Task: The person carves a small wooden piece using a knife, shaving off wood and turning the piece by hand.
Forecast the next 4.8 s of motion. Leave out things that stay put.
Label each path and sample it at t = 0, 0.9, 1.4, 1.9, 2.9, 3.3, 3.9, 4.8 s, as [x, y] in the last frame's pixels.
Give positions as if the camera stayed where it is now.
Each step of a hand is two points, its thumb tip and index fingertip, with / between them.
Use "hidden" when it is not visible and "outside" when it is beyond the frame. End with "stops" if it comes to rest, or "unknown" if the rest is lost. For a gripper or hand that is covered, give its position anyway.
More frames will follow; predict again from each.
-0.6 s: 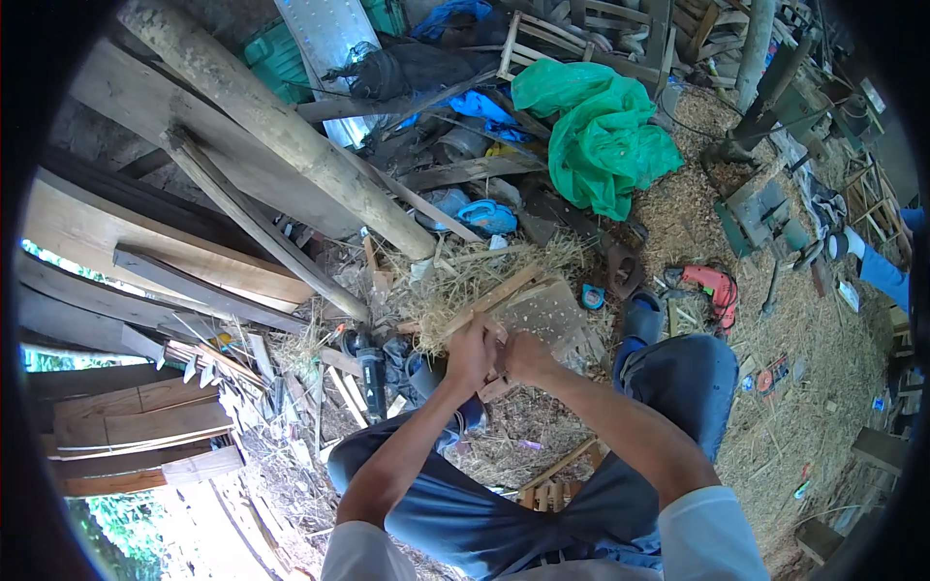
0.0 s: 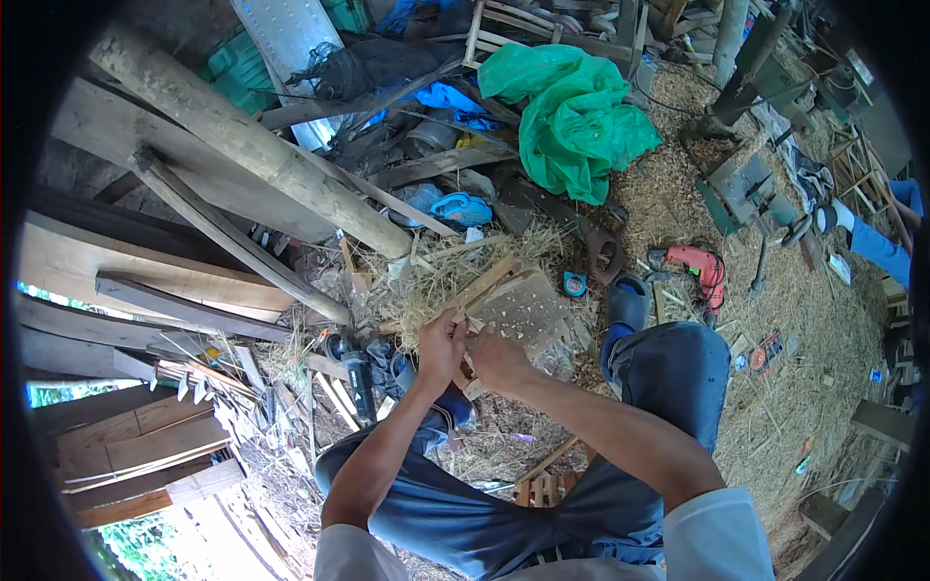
small notched wooden piece: [471, 327] [479, 332] [478, 333] [478, 334] [436, 292] [433, 273] [409, 255] [394, 250]
black-handled knife: hidden [479, 357] hidden hidden [456, 210] [453, 203] [445, 223] [438, 203]
left hand: [462, 324]/[460, 314] [471, 329]/[468, 318] [472, 330]/[470, 320] [470, 331]/[471, 322] [423, 273]/[440, 265] [413, 252]/[429, 245] [383, 244]/[402, 227] [414, 260]/[407, 228]
right hand: [480, 356]/[485, 343] [487, 363]/[492, 350] [481, 337]/[492, 337] [488, 357]/[495, 352] [462, 263]/[468, 253] [463, 260]/[469, 247] [456, 284]/[463, 263] [442, 272]/[450, 244]

